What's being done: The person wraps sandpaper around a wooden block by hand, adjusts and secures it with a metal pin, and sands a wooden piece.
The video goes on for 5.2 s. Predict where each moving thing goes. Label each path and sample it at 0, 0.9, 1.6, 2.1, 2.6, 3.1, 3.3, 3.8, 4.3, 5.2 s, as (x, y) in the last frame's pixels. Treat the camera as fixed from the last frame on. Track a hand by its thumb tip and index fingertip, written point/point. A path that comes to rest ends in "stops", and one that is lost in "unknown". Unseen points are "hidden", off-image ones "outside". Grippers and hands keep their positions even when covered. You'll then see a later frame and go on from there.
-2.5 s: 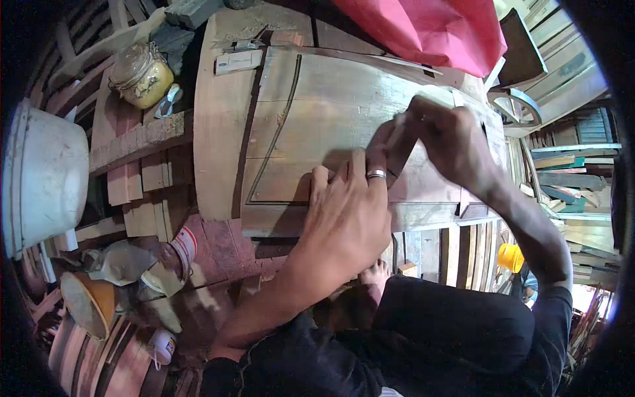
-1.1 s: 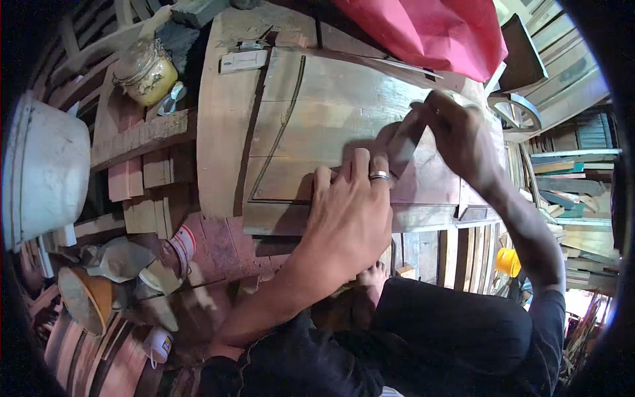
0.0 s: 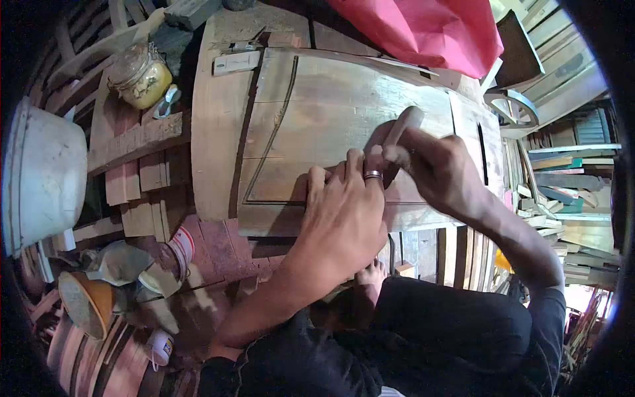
bent metal nail hook: (389, 153) hidden hidden hidden (413, 107) hidden hidden hidden hidden (430, 116)
left hand: (375, 203)/(364, 179) (374, 197)/(363, 153) (378, 199)/(366, 171) (379, 199)/(362, 163) (378, 199)/(358, 155) (376, 198)/(360, 160) (379, 196)/(362, 159) (376, 197)/(365, 169) (369, 194)/(361, 148) (377, 180)/(372, 129)
right hand: (400, 151)/(394, 147) (408, 146)/(410, 147) (402, 136)/(405, 134) (405, 142)/(408, 138) (412, 111)/(417, 109) (400, 145)/(405, 142) (409, 120)/(419, 125) (409, 119)/(415, 121) (401, 161)/(392, 156) (449, 120)/(423, 120)

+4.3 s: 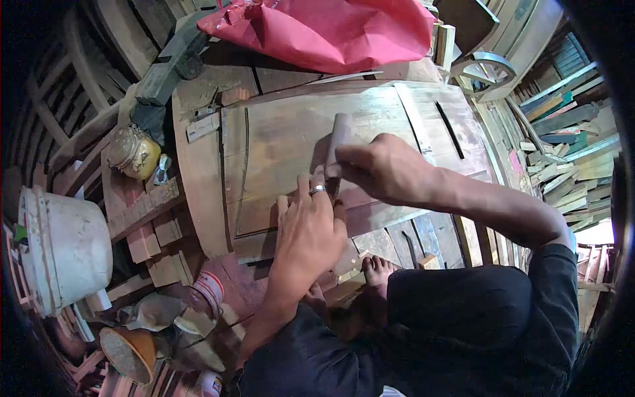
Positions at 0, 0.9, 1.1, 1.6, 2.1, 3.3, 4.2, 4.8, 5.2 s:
wooden block wrapped in sandpaper: (330, 183) (314, 190) (302, 186) stops
bent metal nail hook: hidden (344, 126) (330, 150) (338, 189) (338, 195) (340, 183) (339, 192) (325, 181) (325, 181)
left hand: (330, 205)/(313, 169) (321, 194)/(305, 154) (322, 195)/(312, 164) (347, 212)/(325, 176) (346, 212)/(329, 182) (317, 198)/(307, 176) (343, 217)/(334, 190) (346, 213)/(342, 198) (345, 216)/(342, 196)
right hand: (346, 169)/(338, 167) (356, 123)/(345, 130) (346, 146)/(333, 159) (338, 173)/(349, 196) (340, 179)/(347, 197) (344, 170)/(336, 181) (336, 181)/(325, 173) (339, 168)/(326, 160) (342, 167)/(327, 161)

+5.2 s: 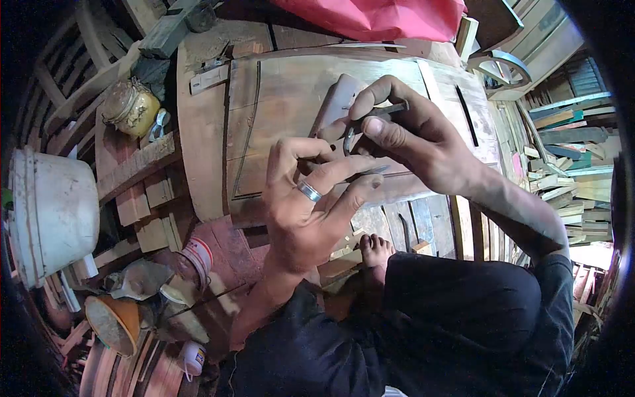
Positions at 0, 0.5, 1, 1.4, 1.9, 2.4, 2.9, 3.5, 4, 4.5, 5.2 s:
wooden block wrapped in sandpaper: (326, 139) (326, 139) (326, 147) (326, 146) (316, 152) (331, 154) (328, 151) (328, 151) (328, 150) (329, 151) (332, 154)
bent metal nail hook: (349, 139) (349, 147) (343, 116) (336, 110) (353, 102) (358, 105) (356, 113) (357, 115) (346, 143) (351, 123) (365, 114)
left hand: (365, 182)/(366, 158) (314, 149)/(310, 137) (334, 161)/(310, 122) (340, 184)/(310, 126) (316, 175)/(303, 125) (333, 173)/(314, 139) (330, 172)/(313, 142) (332, 174)/(314, 143) (333, 174)/(314, 146) (332, 172)/(314, 144) (337, 174)/(319, 150)
right hand: (373, 124)/(354, 117) (368, 145)/(364, 93) (372, 140)/(348, 109) (365, 129)/(341, 101) (373, 118)/(352, 86) (372, 128)/(353, 91) (373, 135)/(351, 102) (372, 129)/(355, 100) (367, 153)/(352, 130) (369, 139)/(352, 113) (377, 116)/(370, 103)

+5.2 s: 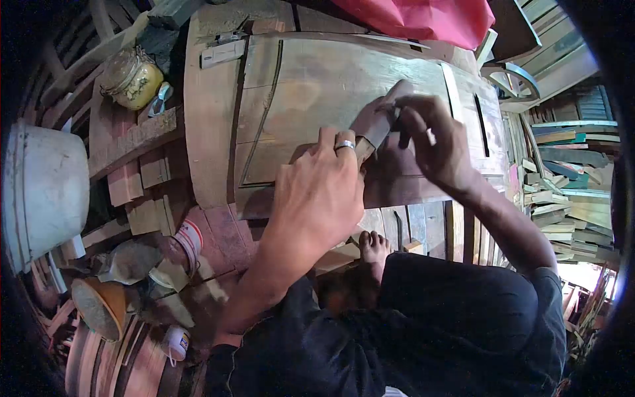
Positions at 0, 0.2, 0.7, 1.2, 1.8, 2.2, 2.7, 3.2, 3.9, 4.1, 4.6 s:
wooden block wrapped in sandpaper: (361, 150) (362, 149) (368, 150) (371, 150) (385, 155) (387, 157) (378, 172) (408, 188) (403, 190) (402, 186) (403, 177)
bent metal nail hook: (393, 111) (390, 96) (388, 109) (405, 133) (421, 144) (416, 161) (425, 117) (412, 126) (417, 141) (409, 153) (412, 132)
left hand: (357, 171)/(340, 143) (358, 170)/(338, 138) (358, 171)/(347, 128) (364, 174)/(349, 141) (361, 174)/(361, 145) (367, 173)/(366, 149) (347, 242)/(356, 200) (428, 304)/(429, 294) (421, 307)/(429, 292) (422, 304)/(429, 290) (420, 300)/(429, 288)
right hand: (406, 116)/(399, 101) (408, 105)/(401, 89) (396, 121)/(396, 105) (405, 98)/(411, 95) (420, 114)/(422, 108) (417, 131)/(417, 124) (433, 115)/(432, 113) (420, 129)/(417, 124) (421, 147)/(423, 140) (422, 158)/(425, 144) (425, 145)/(423, 127)

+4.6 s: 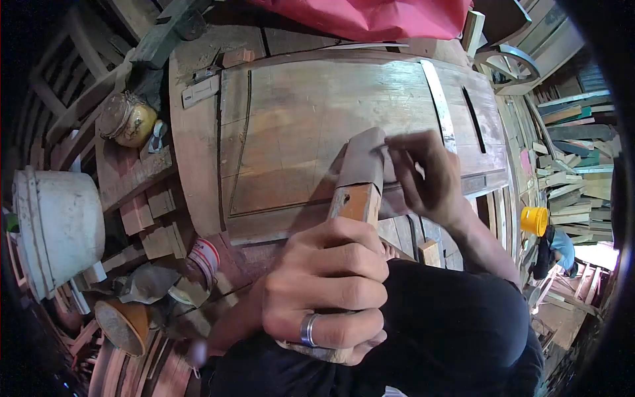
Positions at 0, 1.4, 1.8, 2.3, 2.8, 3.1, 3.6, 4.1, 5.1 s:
bent metal nail hook: (382, 147) (384, 159) (382, 148) (380, 153) (377, 140) (377, 150) (376, 131) (380, 130) (385, 138)
left hand: (379, 324)/(378, 317) (378, 326)/(381, 317) (384, 322)/(386, 317) (372, 330)/(372, 316) (371, 326)/(370, 317) (371, 323)/(366, 312) (369, 319)/(363, 312) (377, 321)/(376, 313) (373, 337)/(364, 318)
right hand: (398, 158)/(393, 140) (393, 165)/(388, 147) (393, 151)/(385, 135) (390, 161)/(380, 141) (385, 156)/(376, 125) (386, 157)/(377, 132) (392, 140)/(379, 118) (397, 141)/(383, 127) (395, 152)/(385, 129)

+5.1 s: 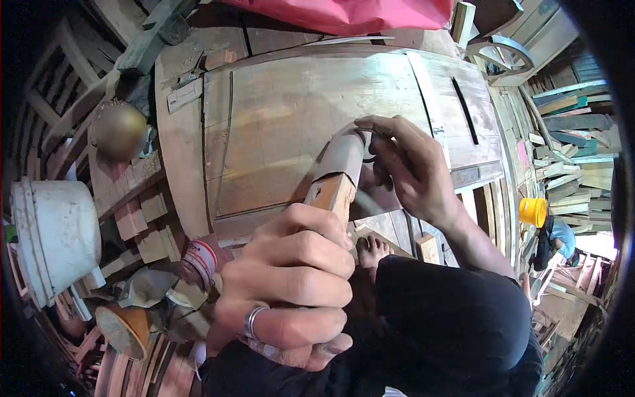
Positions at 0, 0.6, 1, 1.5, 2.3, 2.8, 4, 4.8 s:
wooden block wrapped in sandpaper: (329, 196) (327, 197) (327, 197) (325, 197) (316, 188) (322, 192) (326, 192) (320, 194)
bent metal nail hook: (367, 132) (374, 131) (360, 129) (350, 149) (354, 131) (356, 123) (359, 124) (347, 143)
left hand: (351, 342)/(340, 322) (348, 328)/(335, 321) (353, 334)/(344, 320) (355, 334)/(342, 320) (340, 336)/(325, 317) (353, 331)/(341, 318) (357, 333)/(344, 315) (343, 340)/(326, 321)
right hand: (379, 147)/(367, 123) (372, 152)/(364, 122) (375, 146)/(359, 118) (370, 163)/(358, 131) (366, 163)/(354, 123) (373, 135)/(358, 108) (376, 138)/(357, 112) (368, 158)/(351, 127)

